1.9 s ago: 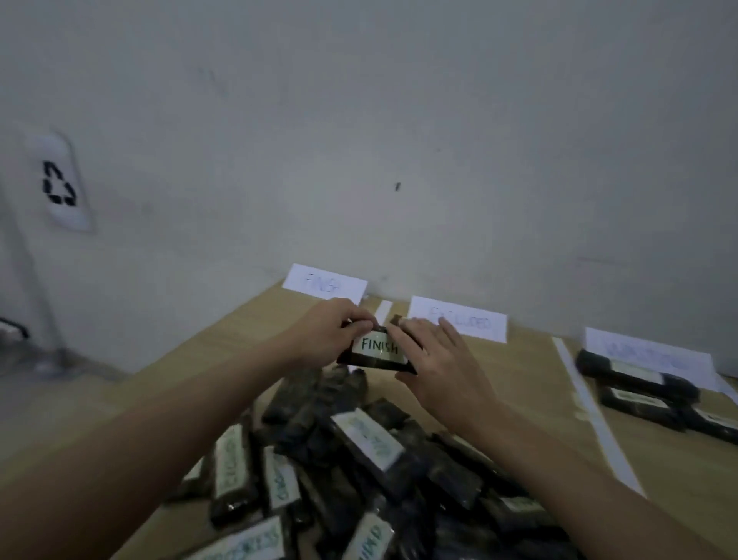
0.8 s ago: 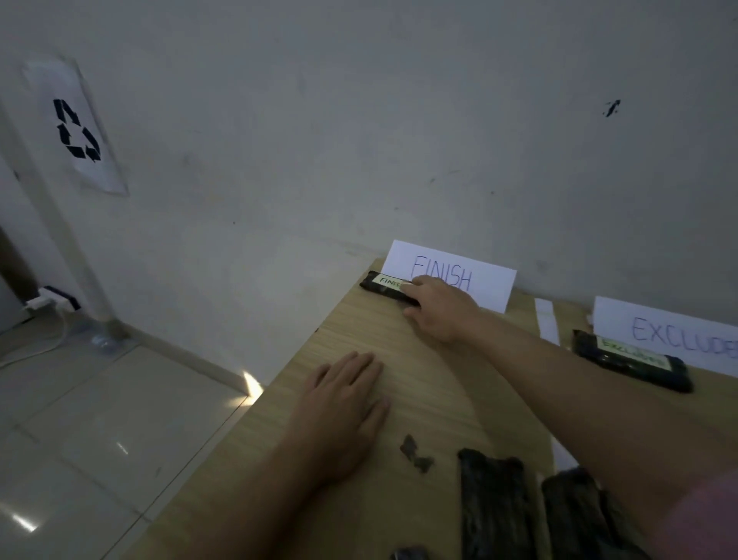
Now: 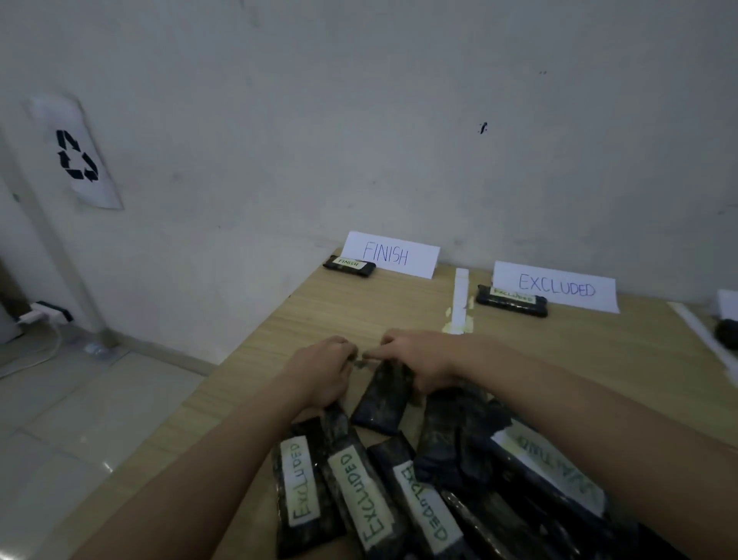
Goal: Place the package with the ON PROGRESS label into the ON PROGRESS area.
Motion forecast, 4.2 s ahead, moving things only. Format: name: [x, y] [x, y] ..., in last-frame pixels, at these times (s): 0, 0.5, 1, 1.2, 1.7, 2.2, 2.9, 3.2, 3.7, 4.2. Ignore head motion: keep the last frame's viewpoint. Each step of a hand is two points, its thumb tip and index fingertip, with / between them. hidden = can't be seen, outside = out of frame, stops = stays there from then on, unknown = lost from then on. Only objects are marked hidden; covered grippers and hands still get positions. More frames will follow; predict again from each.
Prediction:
black package labeled ON PROGRESS: [384, 395] [444, 323] [578, 308] [658, 333] outside outside outside outside outside outside
left hand: [350, 360]/[351, 358] [391, 285]/[415, 300] [537, 306]/[538, 302] [631, 365]/[621, 355] outside outside outside outside outside outside
right hand: [416, 385]/[367, 358] [468, 308]/[467, 311] [617, 276]/[608, 278] [661, 283]/[690, 277] outside outside outside outside outside outside

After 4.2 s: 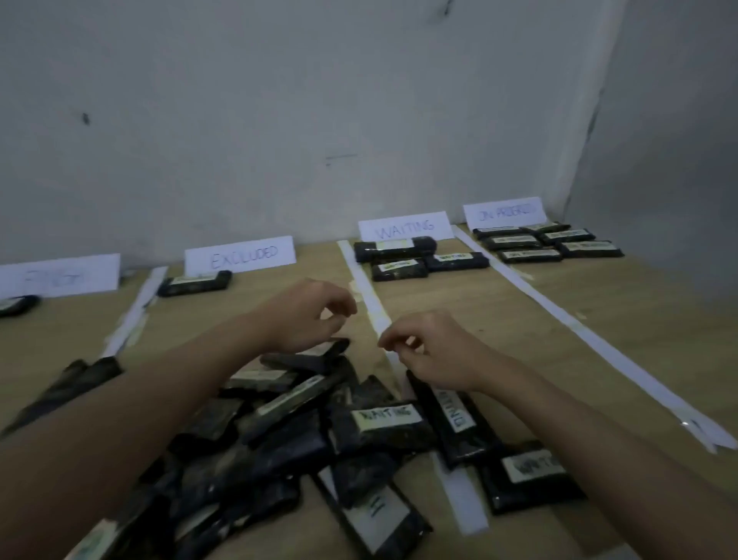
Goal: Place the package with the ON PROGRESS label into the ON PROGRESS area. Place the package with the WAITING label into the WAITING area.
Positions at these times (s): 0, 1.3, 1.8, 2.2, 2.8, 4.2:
black package labeled ON PROGRESS: [306, 356] [386, 277] [541, 266] [552, 269] stops
black package labeled WAITING: [452, 416] [452, 416] [452, 416] [452, 416] [452, 416] [411, 308]
left hand: [345, 312]/[358, 309] [344, 283]/[353, 282] [507, 289]/[504, 281] [527, 318]/[529, 300] [443, 321]/[452, 320] [379, 283]/[379, 271]
right hand: [397, 343]/[375, 344] [393, 294]/[390, 251] [536, 286]/[533, 244] [552, 278]/[542, 257] [484, 300]/[461, 284] [394, 277]/[386, 242]

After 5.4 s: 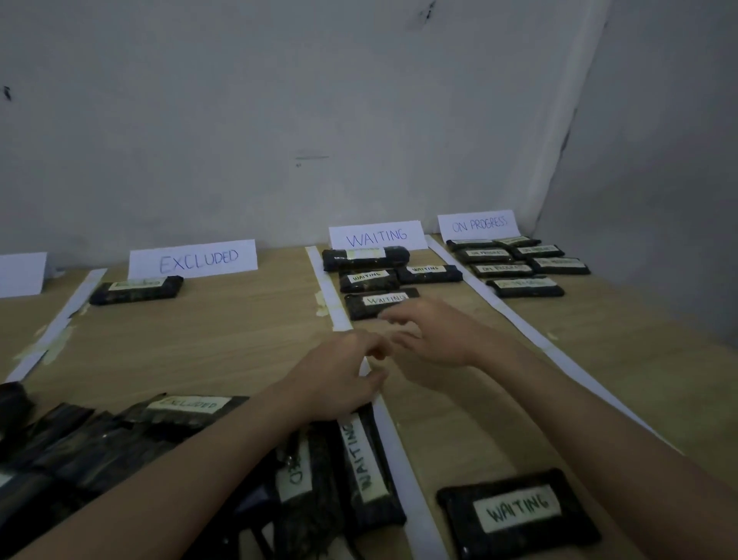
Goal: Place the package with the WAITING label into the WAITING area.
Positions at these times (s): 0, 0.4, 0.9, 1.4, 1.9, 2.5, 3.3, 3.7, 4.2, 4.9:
black package labeled WAITING: [517, 513] [500, 500] [470, 398] [459, 288] [447, 297] [456, 295] stops
black package labeled WAITING: [364, 464] [364, 464] [364, 464] [364, 464] [364, 464] [364, 461] [365, 323] [389, 338] [418, 329] [418, 329]
black package labeled EXCLUDED: [184, 410] [184, 410] [184, 410] [184, 410] [184, 410] [184, 410] [184, 410] [184, 410] [184, 410] [182, 362]
left hand: [390, 360]/[395, 344] [453, 436]/[463, 418] [442, 382]/[437, 358] [416, 352]/[409, 322] [409, 345]/[409, 325] [315, 368]/[331, 367] [326, 314]/[333, 314] [370, 331]/[369, 334] [282, 326]/[289, 317] [138, 345]/[138, 353]
right hand: [389, 333]/[374, 313] [494, 521]/[462, 452] [483, 443]/[470, 376] [468, 305]/[467, 277] [458, 308]/[445, 273] [341, 421]/[336, 403] [393, 328]/[409, 303] [397, 363]/[387, 329] [362, 338]/[347, 319] [192, 371]/[197, 355]

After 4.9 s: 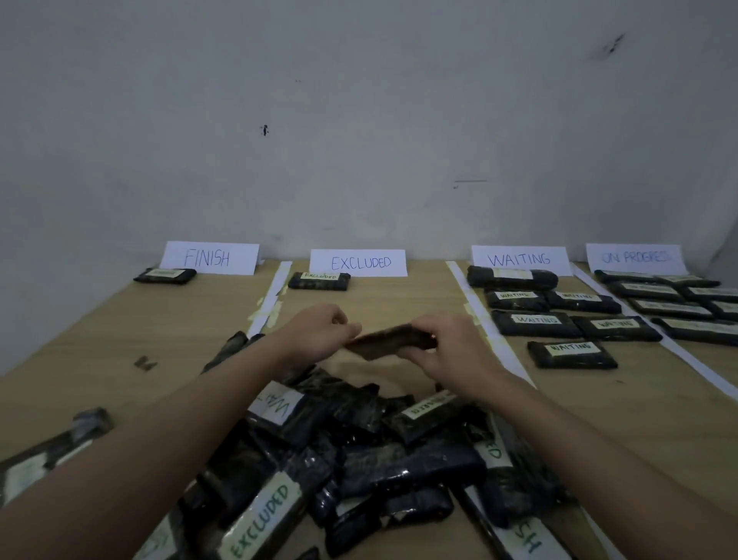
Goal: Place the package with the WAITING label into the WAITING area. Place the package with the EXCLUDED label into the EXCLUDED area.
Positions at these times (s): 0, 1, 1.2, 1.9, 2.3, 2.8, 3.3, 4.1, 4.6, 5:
black package labeled EXCLUDED: [390, 341] [347, 304] [367, 283] [379, 283] stops
large black package labeled WAITING: [233, 352] [233, 352] [233, 352] [233, 352] [212, 396] [256, 328] [341, 277] [607, 356] [603, 375] [611, 379]
left hand: [360, 321]/[351, 328] [323, 293]/[321, 285] [309, 287]/[311, 283] [271, 296]/[281, 287] [215, 326]/[223, 316] [247, 341]/[252, 320] [307, 256]/[310, 256] [541, 315]/[528, 305] [515, 330]/[508, 321] [460, 337]/[468, 331]
right hand: [397, 349]/[399, 337] [352, 333]/[346, 300] [368, 295]/[365, 277] [329, 295]/[320, 291] [266, 356]/[217, 344] [281, 279]/[282, 288] [383, 226]/[380, 257] [583, 381]/[573, 315] [584, 395]/[569, 340] [531, 381]/[509, 351]

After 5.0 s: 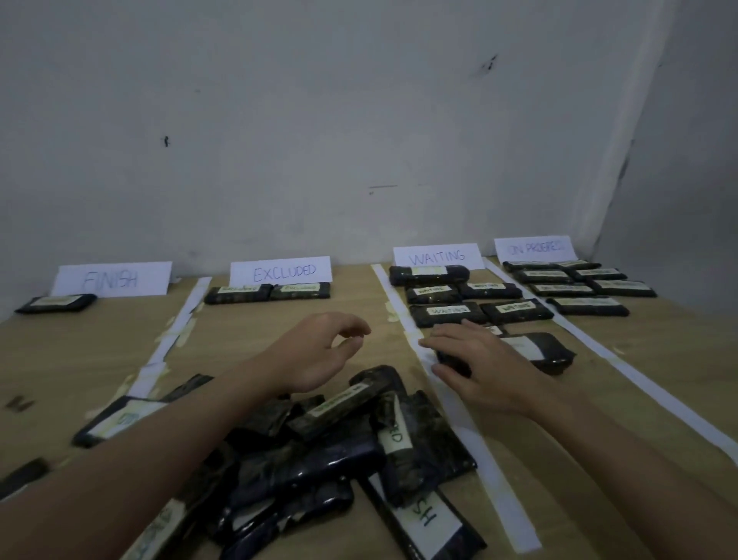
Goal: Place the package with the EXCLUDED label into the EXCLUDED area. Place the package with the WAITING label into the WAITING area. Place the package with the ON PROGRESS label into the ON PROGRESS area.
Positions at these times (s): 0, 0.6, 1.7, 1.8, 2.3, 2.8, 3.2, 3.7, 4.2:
black package labeled ON PROGRESS: [338, 406] [350, 372] [365, 333] [352, 307] [437, 285] [658, 298] [667, 298] [658, 300] [657, 301]
left hand: [362, 331]/[373, 324] [337, 373]/[340, 354] [317, 306]/[327, 301] [303, 300]/[311, 298] [399, 294]/[401, 291] [600, 325]/[596, 301] [652, 339]/[644, 330] [640, 325]/[636, 311] [443, 327]/[439, 311]
right hand: [433, 365]/[415, 340] [393, 345]/[374, 333] [329, 290]/[319, 273] [345, 278]/[340, 260] [462, 287]/[466, 285] [680, 291]/[689, 293] [691, 291]/[704, 296] [675, 295]/[681, 297] [493, 289]/[488, 288]

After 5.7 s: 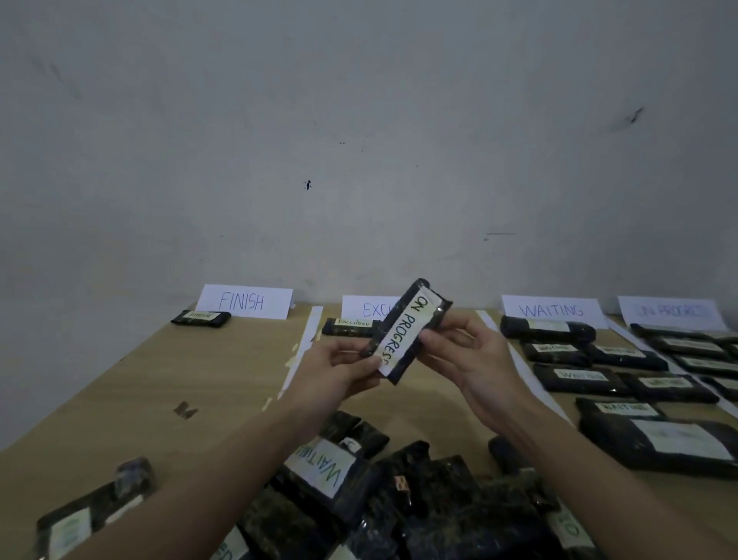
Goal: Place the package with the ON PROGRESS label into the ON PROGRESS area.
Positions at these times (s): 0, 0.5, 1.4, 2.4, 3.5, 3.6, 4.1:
black package labeled ON PROGRESS: [407, 330] [474, 356] outside outside stops
long black package labeled WAITING: [479, 533] [479, 533] [479, 533] [479, 533] [425, 395] [422, 392] [421, 383]
left hand: [380, 361]/[376, 351] [450, 329]/[457, 334] outside [552, 420]/[551, 393] [365, 362]/[379, 370] [361, 363]/[375, 369] [384, 351]/[394, 359]
right hand: [422, 333]/[429, 326] [452, 359]/[455, 326] outside [623, 418]/[592, 390] [484, 389]/[475, 380] [482, 384]/[476, 373] [436, 407]/[434, 367]

